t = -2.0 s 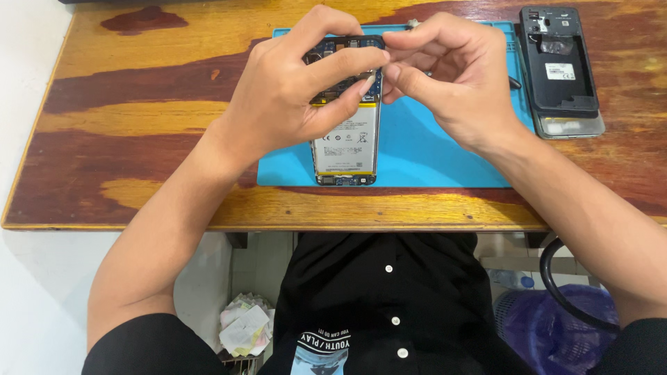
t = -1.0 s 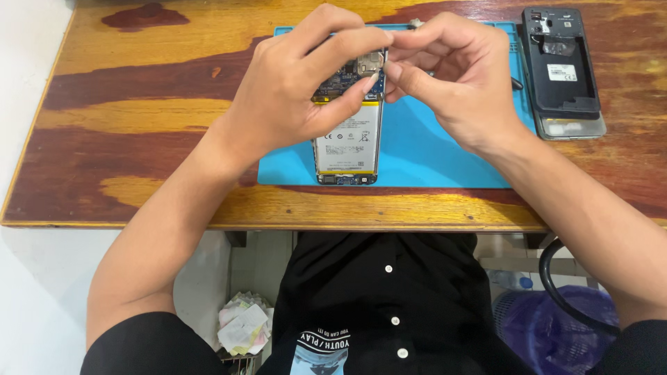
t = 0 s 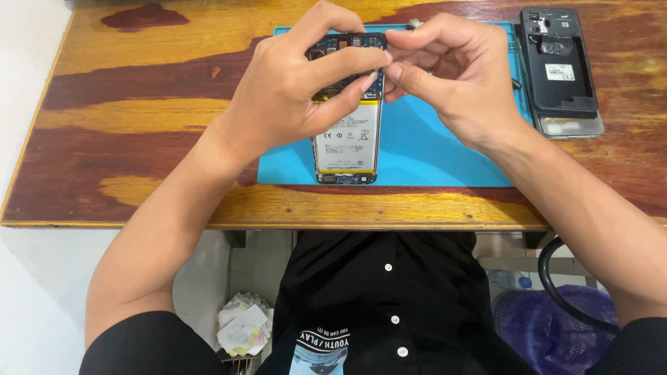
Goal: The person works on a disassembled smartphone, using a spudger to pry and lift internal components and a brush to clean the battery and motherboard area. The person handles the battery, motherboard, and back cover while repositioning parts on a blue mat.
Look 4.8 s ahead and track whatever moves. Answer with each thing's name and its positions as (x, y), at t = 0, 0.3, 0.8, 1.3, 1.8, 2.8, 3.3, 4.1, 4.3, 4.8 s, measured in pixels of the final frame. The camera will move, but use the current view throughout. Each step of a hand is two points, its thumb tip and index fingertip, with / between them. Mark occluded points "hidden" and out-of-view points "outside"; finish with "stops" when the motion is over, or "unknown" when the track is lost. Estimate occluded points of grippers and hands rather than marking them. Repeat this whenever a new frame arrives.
opened smartphone with exposed battery: (347, 111) (347, 111) (343, 113) (343, 113) (345, 113) (342, 111) (333, 130) (373, 121) (387, 130) (387, 133)
left hand: (364, 82)/(376, 63) (364, 82)/(372, 65) (363, 80)/(372, 62) (359, 79)/(368, 62) (361, 81)/(367, 65) (350, 70)/(362, 52) (339, 58)/(354, 43) (337, 91)/(345, 60) (342, 127)/(346, 96) (345, 140)/(342, 102)
right hand: (394, 69)/(392, 47) (392, 69)/(390, 47) (381, 72)/(386, 52) (382, 75)/(380, 47) (388, 72)/(385, 47) (385, 56)/(376, 42) (366, 87)/(357, 78) (388, 171)/(384, 80) (412, 177)/(379, 92) (410, 178)/(375, 100)

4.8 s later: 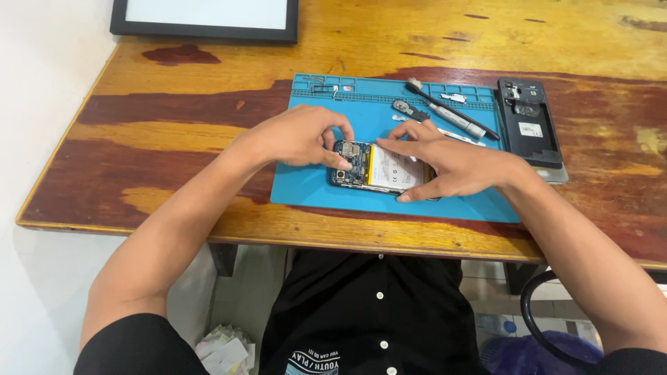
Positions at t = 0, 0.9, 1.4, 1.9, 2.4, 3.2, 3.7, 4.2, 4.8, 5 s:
opened smartphone with exposed battery: (382, 169) (383, 170) (388, 173) (386, 174) (386, 171) (354, 176) stops
black cleaning brush: (450, 109) (450, 109) (450, 109) (450, 109) (452, 114) (463, 111) (453, 127) (457, 161) (454, 164) (460, 172)
left hand: (347, 172)/(346, 142) (346, 175)/(351, 143) (372, 197)/(385, 155) (359, 202)/(375, 150) (345, 198)/(354, 147) (356, 202)/(370, 174) (357, 198)/(364, 168) (366, 212)/(384, 168) (370, 201)/(379, 167) (369, 202)/(378, 167)
right hand: (402, 207)/(374, 142) (384, 224)/(370, 180) (447, 115)/(446, 96) (472, 108)/(473, 100) (460, 120)/(458, 111) (459, 117)/(459, 109) (461, 129)/(446, 121) (455, 154)/(446, 157) (453, 162)/(441, 154) (453, 170)/(439, 160)

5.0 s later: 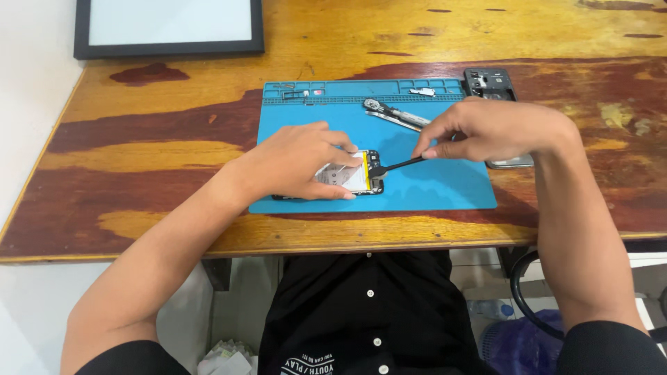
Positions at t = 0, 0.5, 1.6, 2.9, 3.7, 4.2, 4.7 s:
right hand: (427, 162)/(413, 153) (424, 161)/(411, 153) (412, 169)/(397, 166) (417, 173)/(424, 166) (414, 163)/(414, 150) (418, 161)/(421, 152) (419, 165)/(429, 160)

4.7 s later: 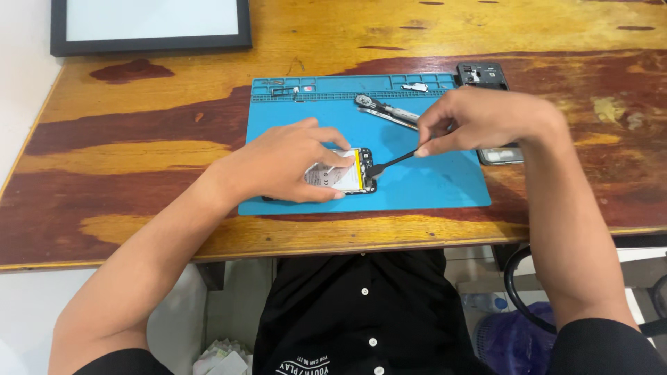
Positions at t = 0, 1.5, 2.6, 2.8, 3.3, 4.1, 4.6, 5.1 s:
black cleaning brush: (413, 154) (391, 152) (385, 136) (395, 138) (386, 138) (393, 138) (400, 137) (407, 152)
left hand: (335, 199)/(348, 168) (350, 206)/(365, 171) (356, 188)/(336, 145) (353, 190)/(336, 148) (355, 189)/(337, 147) (354, 193)/(322, 157) (337, 189)/(319, 164) (342, 202)/(353, 151)
right hand: (417, 160)/(427, 154) (379, 199)/(404, 156) (389, 143)/(358, 127) (405, 148)/(373, 135) (382, 147)/(355, 132) (391, 148)/(364, 135) (391, 152)/(366, 138) (401, 179)/(400, 164)

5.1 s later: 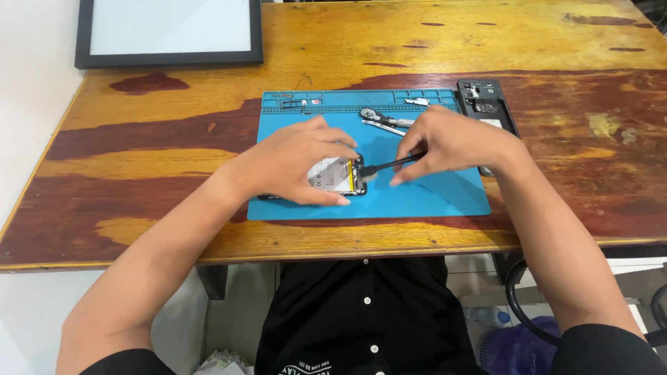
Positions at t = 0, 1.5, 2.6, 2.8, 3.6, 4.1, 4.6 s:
black cleaning brush: (404, 160) (397, 157) (394, 161) (394, 166) (403, 171) (380, 162) (344, 161)
left hand: (341, 207)/(353, 158) (332, 193)/(329, 159) (307, 206)/(320, 155) (305, 206)/(318, 155) (297, 190)/(318, 157) (294, 192)/(317, 157) (275, 155)/(288, 131)
right hand: (398, 186)/(398, 171) (390, 166)/(370, 158) (386, 174)/(365, 167) (391, 178)/(373, 172) (408, 177)/(384, 173) (390, 167)/(413, 168) (357, 173)/(334, 161)

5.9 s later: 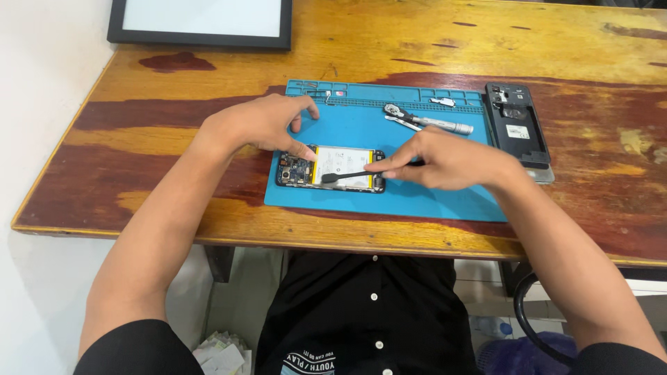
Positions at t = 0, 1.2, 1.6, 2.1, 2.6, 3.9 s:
black cleaning brush: (373, 172) (378, 176) (375, 179) (393, 177) (421, 163) (400, 147)
left hand: (311, 163)/(312, 118) (284, 109)/(297, 95) (301, 125)/(316, 110) (300, 132)/(319, 117) (313, 138)/(319, 120) (313, 166)/(318, 123)
right hand: (391, 181)/(367, 171) (395, 187)/(374, 179) (392, 189)/(369, 180) (408, 183)/(386, 177) (436, 168)/(422, 162) (411, 157)/(391, 144)

